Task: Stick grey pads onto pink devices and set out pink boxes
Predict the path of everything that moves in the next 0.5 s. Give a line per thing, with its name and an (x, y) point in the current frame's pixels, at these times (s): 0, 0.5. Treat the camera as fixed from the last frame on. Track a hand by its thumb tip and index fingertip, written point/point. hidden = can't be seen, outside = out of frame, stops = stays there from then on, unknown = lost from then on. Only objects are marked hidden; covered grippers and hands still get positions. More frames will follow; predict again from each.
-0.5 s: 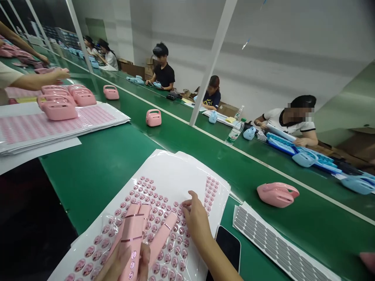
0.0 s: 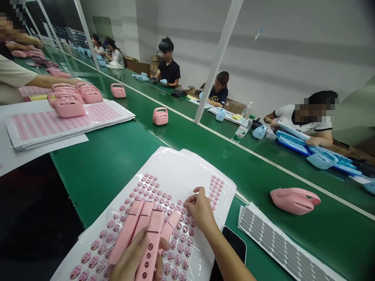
right hand: (187, 202)/(192, 192) (186, 223)/(200, 216)

